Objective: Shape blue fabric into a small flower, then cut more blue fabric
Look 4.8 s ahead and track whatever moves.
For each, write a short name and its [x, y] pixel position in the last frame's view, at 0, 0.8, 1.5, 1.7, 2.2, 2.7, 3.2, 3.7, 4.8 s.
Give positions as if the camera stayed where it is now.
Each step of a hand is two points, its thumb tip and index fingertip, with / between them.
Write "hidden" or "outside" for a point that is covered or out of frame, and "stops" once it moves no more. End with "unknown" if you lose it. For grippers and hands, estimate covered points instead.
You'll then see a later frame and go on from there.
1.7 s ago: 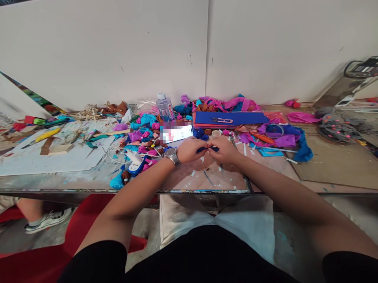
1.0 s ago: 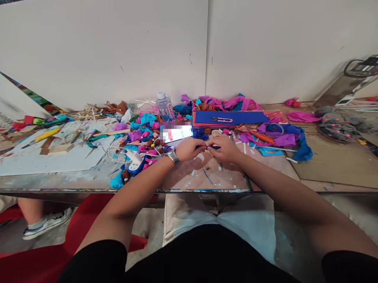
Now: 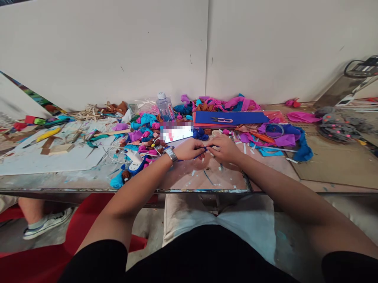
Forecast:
left hand: [207, 152]/[204, 156] [208, 150]/[205, 154] [208, 152]/[204, 156] [207, 151]/[202, 156] [202, 147]/[200, 150] [194, 142]/[196, 142] [191, 139]/[191, 140] [202, 149]/[203, 148] [208, 151]/[207, 153]
right hand: [207, 149]/[205, 148] [207, 149]/[204, 149] [207, 149]/[205, 148] [207, 148]/[206, 149] [209, 146]/[208, 147] [210, 144]/[209, 144] [212, 143]/[210, 143] [208, 148]/[206, 147] [208, 147]/[206, 146]

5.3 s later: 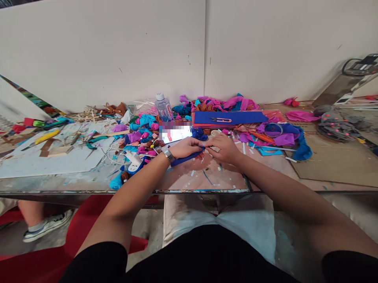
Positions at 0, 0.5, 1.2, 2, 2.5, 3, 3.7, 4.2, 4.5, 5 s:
dark blue fabric strip: [203, 150] [202, 150] [202, 148] [205, 144] [208, 143] [207, 143] [205, 143] [205, 145] stops

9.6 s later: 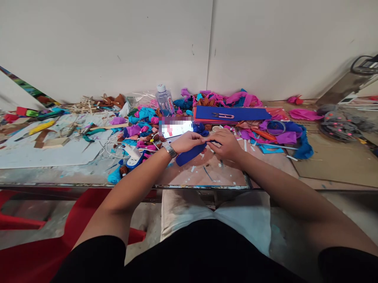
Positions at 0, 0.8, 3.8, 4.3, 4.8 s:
dark blue fabric strip: [203, 145] [202, 146] [217, 139] stops
left hand: [208, 143]/[205, 146] [206, 142]/[204, 145] [204, 138]/[204, 138] stops

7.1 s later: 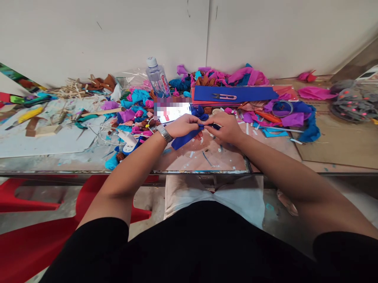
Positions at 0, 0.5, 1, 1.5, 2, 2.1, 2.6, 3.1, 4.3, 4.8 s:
dark blue fabric strip: [200, 129] [198, 129] [192, 134] [207, 122] stops
left hand: [200, 129]/[205, 131] [207, 126]/[202, 129] [207, 124]/[203, 127] [206, 124]/[204, 124] [207, 125]/[204, 128] [207, 124]/[205, 128] [200, 127]/[203, 127] [190, 125]/[198, 123] [203, 125]/[202, 131] [193, 121]/[193, 127]
right hand: [205, 127]/[202, 127] [205, 127]/[203, 127] [206, 125]/[206, 124] [208, 124]/[207, 125] [208, 125]/[208, 126] [208, 124]/[208, 125] [211, 121]/[210, 122] [212, 120]/[211, 121] [208, 123]/[208, 125] [212, 120]/[211, 122]

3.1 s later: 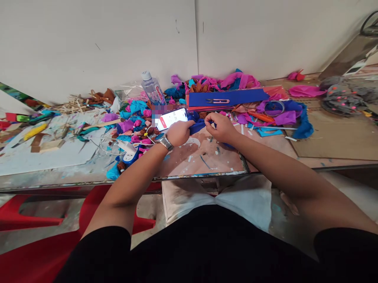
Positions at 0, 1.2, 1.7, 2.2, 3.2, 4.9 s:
dark blue fabric strip: [200, 124] [200, 125] [200, 125] [200, 123] [206, 120] [213, 115]
left hand: [187, 130]/[194, 127] [199, 130]/[198, 135] [189, 126]/[189, 132] [186, 123]/[186, 130] [192, 138]/[191, 136] [201, 144]/[200, 144]
right hand: [207, 124]/[206, 125] [203, 127]/[203, 129] [207, 124]/[206, 126] [209, 122]/[208, 124] [217, 112]/[216, 117] [221, 100]/[221, 108]

